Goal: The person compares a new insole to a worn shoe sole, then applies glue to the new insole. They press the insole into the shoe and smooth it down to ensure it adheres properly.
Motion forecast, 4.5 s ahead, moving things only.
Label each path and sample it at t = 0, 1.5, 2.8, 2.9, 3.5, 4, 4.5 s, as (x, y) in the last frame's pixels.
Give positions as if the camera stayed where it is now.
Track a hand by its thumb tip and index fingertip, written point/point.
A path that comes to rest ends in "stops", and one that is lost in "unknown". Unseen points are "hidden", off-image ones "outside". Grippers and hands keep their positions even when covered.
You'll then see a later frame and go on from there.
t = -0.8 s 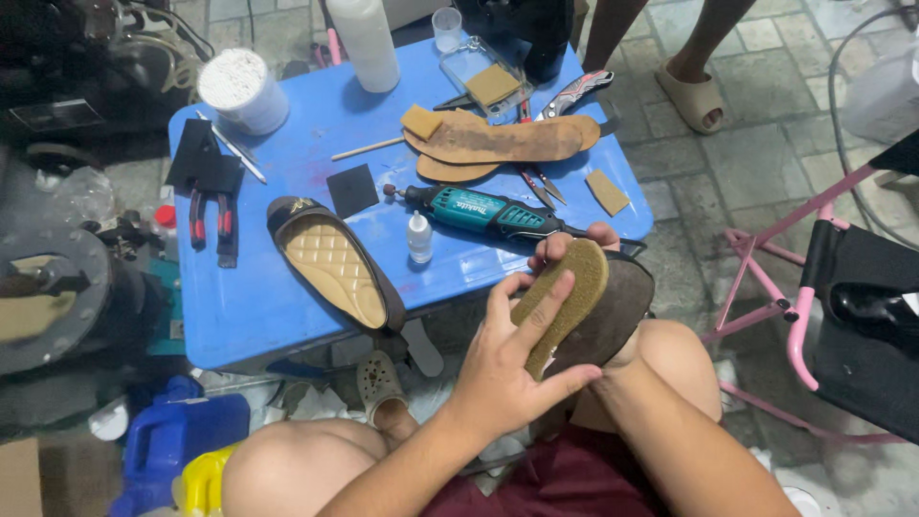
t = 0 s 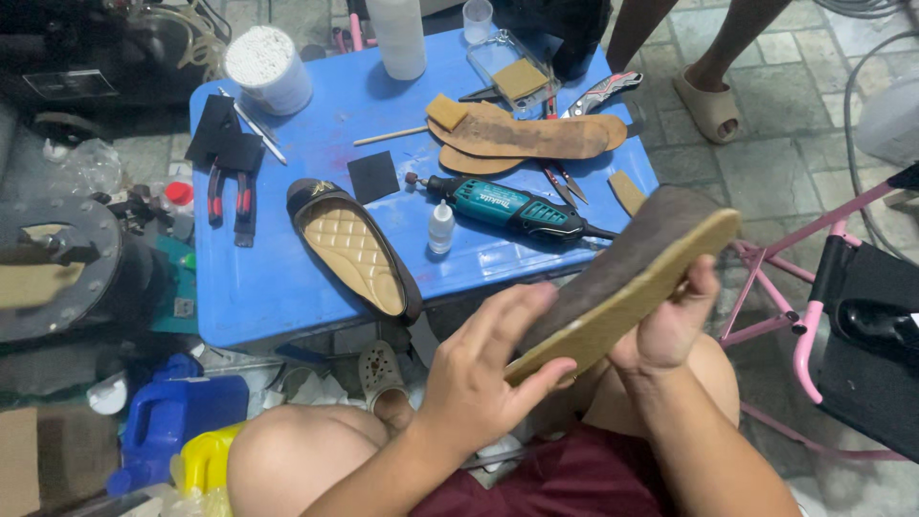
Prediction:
brown flat shoe with tan rubber sole: (625, 284) (579, 284) (475, 338) (474, 338) (458, 346) (450, 360) (447, 371)
left hand: (570, 368)/(553, 297) (534, 354)/(515, 317) (496, 336)/(474, 316) (492, 333)/(473, 312) (484, 332)/(465, 313) (474, 339)/(461, 325) (475, 343)/(458, 333)
right hand: (699, 263)/(635, 245) (656, 266)/(615, 236) (535, 352)/(494, 291) (535, 353)/(492, 296) (519, 357)/(481, 294) (523, 337)/(504, 310) (513, 348)/(477, 290)

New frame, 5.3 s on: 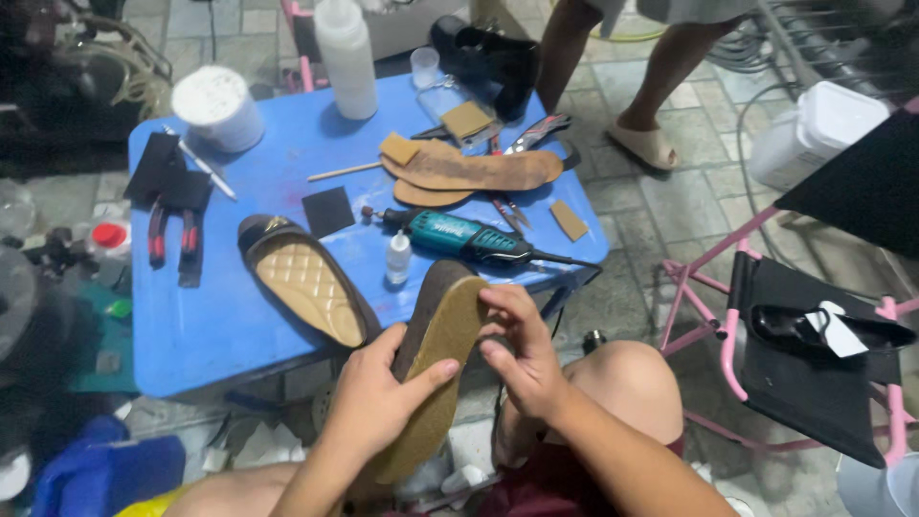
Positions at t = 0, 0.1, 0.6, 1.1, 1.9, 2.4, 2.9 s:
brown flat shoe with tan rubber sole: (434, 356) (447, 330) (493, 348) (479, 354) (311, 250) (297, 225) (296, 236)
left hand: (452, 364)/(423, 345) (460, 364)/(424, 349) (498, 416)/(481, 355) (494, 434)/(470, 348) (336, 315)/(300, 246) (330, 261)/(298, 208) (336, 264)/(302, 210)
right hand: (482, 353)/(486, 295) (475, 366)/(497, 293) (517, 362)/(529, 283) (537, 336)/(482, 302) (466, 280)/(439, 252) (799, 67)/(783, 53) outside

